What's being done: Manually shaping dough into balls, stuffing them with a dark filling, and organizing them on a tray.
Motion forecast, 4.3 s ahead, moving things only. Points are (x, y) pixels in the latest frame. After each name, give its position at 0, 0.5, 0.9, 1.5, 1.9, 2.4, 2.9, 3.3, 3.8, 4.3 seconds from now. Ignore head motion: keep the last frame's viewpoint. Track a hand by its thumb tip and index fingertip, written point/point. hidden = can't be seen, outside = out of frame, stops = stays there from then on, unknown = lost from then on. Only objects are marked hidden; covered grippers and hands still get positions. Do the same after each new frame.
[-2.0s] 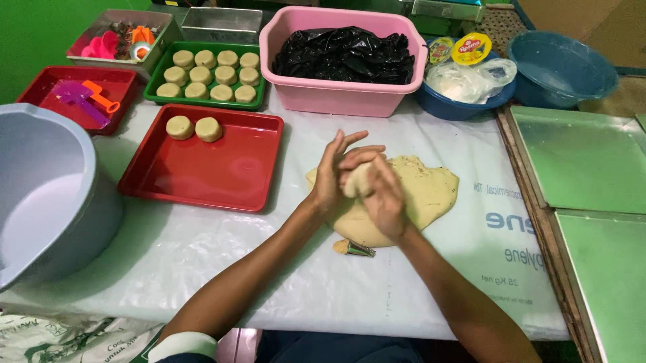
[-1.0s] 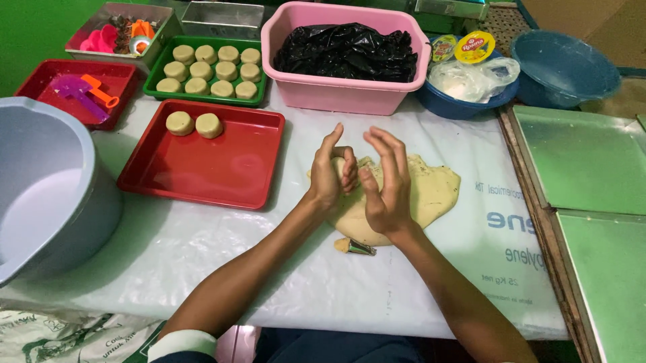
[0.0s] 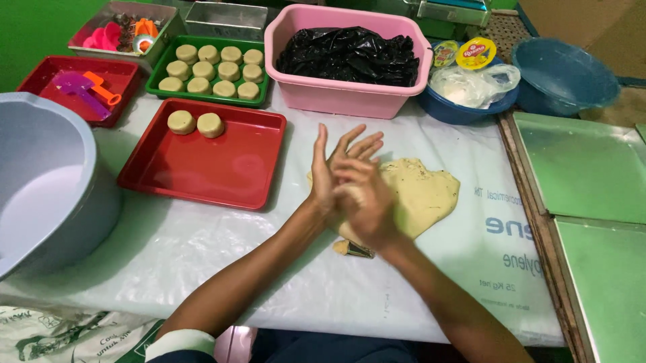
round dough ball: (348, 192) (363, 186) (393, 192) (402, 195) (364, 186) (356, 184) (358, 190) (401, 195) (383, 179) (363, 155)
left hand: (315, 126)/(365, 123) (344, 162)/(357, 109) (393, 217)/(386, 127) (417, 251)/(407, 146) (371, 181)/(345, 105) (353, 160)/(337, 91) (351, 169)/(341, 97) (415, 232)/(401, 145) (393, 176)/(371, 130) (377, 158)/(354, 110)
right hand: (335, 181)/(335, 184) (374, 166)/(373, 120) (434, 162)/(402, 107) (453, 150)/(414, 107) (392, 178)/(363, 134) (375, 184)/(349, 141) (375, 176)/(351, 141) (441, 154)/(406, 108) (436, 166)/(406, 111) (360, 184)/(366, 132)

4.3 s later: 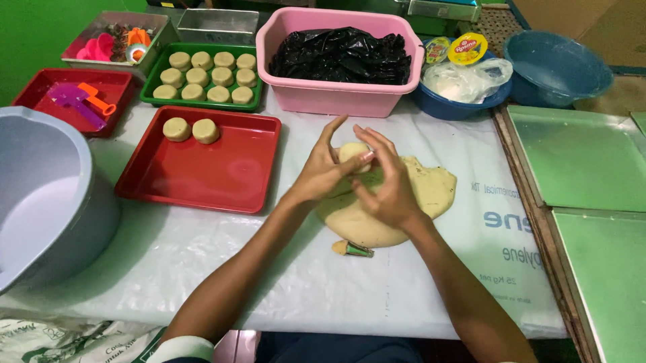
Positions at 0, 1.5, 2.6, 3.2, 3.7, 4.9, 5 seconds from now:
round dough ball: (354, 157) (365, 176) stops
left hand: (367, 159)/(345, 113) (368, 168)/(357, 132) (373, 180)/(363, 125) (374, 185)/(362, 124) (373, 181)/(358, 127) (374, 181)/(361, 133) (375, 182)/(362, 132)
right hand: (352, 186)/(356, 134) (346, 182)/(356, 159) (350, 190)/(354, 165) (350, 182)/(352, 152) (351, 180)/(350, 156) (349, 186)/(350, 160) (346, 184)/(349, 164)

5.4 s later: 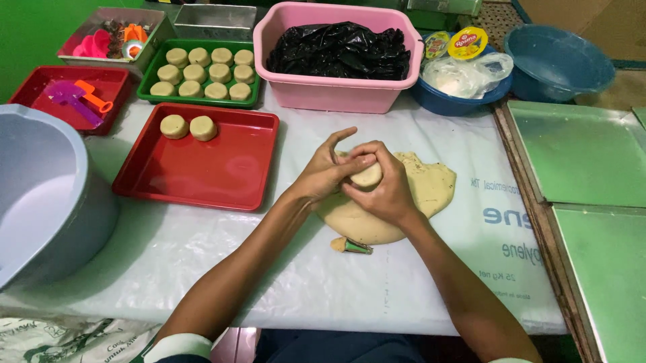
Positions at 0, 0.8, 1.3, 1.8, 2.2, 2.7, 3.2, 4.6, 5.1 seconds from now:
round dough ball: (365, 172) (353, 168) (351, 169) (350, 168) (349, 167) (347, 162) (350, 161) (372, 174) (371, 174)
left hand: (366, 159)/(353, 129) (369, 187)/(358, 135) (369, 186)/(359, 136) (364, 185)/(358, 138) (366, 183)/(357, 139) (360, 163)/(345, 131) (344, 137)/(333, 130) (372, 175)/(361, 130) (372, 181)/(362, 130)
right hand: (344, 183)/(352, 156) (351, 176)/(344, 157) (347, 179)/(339, 161) (349, 177)/(337, 161) (344, 178)/(336, 160) (343, 183)/(344, 142) (340, 173)/(352, 151) (345, 179)/(350, 161) (345, 180)/(349, 160)

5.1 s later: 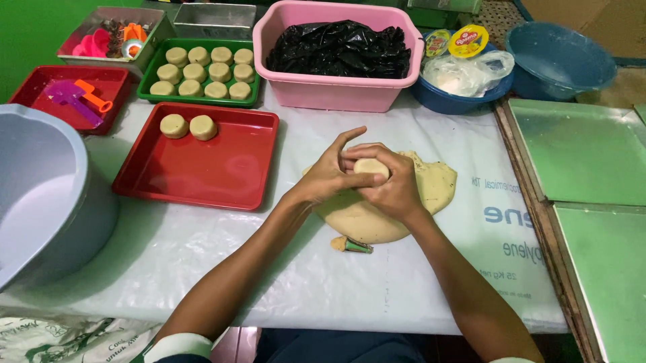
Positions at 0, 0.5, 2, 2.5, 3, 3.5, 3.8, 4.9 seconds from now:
round dough ball: (371, 171) (359, 156) (364, 151) (245, 118) (216, 130) (225, 127) stops
left hand: (372, 178)/(362, 127) (360, 148)/(338, 121) (338, 130)/(360, 145) (368, 186)/(371, 179) (370, 183)/(370, 173) (368, 183)/(371, 173) (373, 187)/(378, 182) (368, 163)/(369, 142)
right hand: (345, 177)/(349, 157) (349, 177)/(356, 134) (354, 164)/(362, 129) (241, 140)/(240, 95) (210, 138)/(214, 120) (227, 139)/(230, 123) (325, 116)/(320, 101) (369, 158)/(380, 160)

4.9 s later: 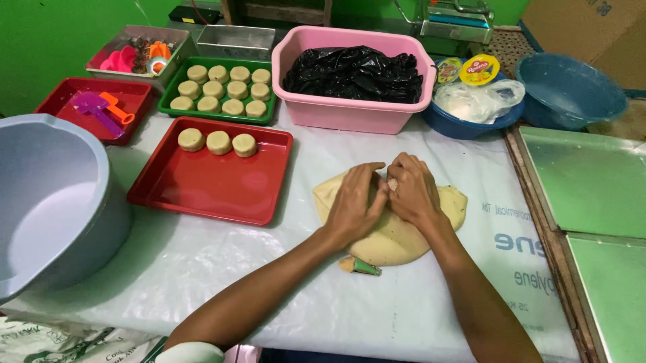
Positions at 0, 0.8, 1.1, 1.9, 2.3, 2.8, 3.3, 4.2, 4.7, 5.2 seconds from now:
lump of dough: (402, 184) (413, 190) (418, 188) (449, 177) (448, 179) (361, 186) (360, 188) (365, 192) stops
left hand: (382, 188)/(383, 167) (392, 198)/(380, 164) (390, 199)/(381, 169) (390, 202)/(383, 173) (391, 194)/(386, 173) (362, 159)/(385, 160) (369, 162)/(384, 171) (376, 169)/(387, 178) stops
right hand: (382, 182)/(392, 184) (392, 156)/(400, 193) (413, 144)/(403, 184) (484, 137)/(468, 171) (488, 136)/(468, 175) (371, 185)/(359, 170) (422, 154)/(420, 164) (413, 183)/(413, 177) (418, 166)/(420, 164) (430, 148)/(432, 152)

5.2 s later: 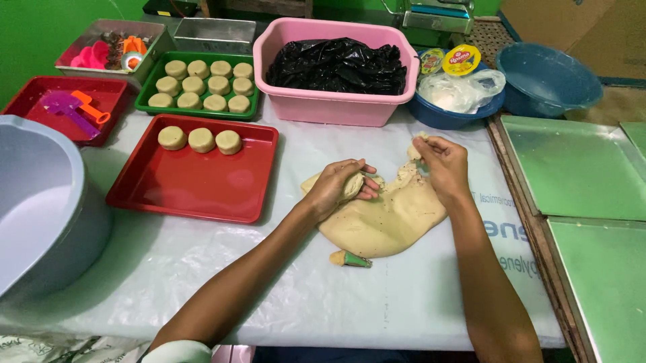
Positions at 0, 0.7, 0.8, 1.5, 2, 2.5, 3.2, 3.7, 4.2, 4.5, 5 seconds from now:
lump of dough: (352, 186) (350, 185) (348, 183) (348, 185) (347, 184) (356, 185) (403, 176) (373, 174) (348, 185) stops
left hand: (361, 160)/(373, 171) (361, 160)/(369, 168) (367, 166)/(372, 167) (368, 160)/(364, 188) (355, 149)/(351, 193) (329, 156)/(362, 167) (338, 148)/(372, 159) (343, 153)/(370, 159) (357, 169)/(364, 171) (371, 171)/(376, 171) (373, 169)/(361, 199)
right hand: (415, 140)/(417, 143) (359, 181)/(355, 175) (357, 188)/(357, 171) (389, 153)/(385, 142) (365, 166)/(364, 160) (334, 191)/(339, 166) (380, 148)/(390, 179) (370, 172)/(365, 168) (344, 194)/(337, 168) (349, 198)/(353, 141) (368, 167)/(365, 153)

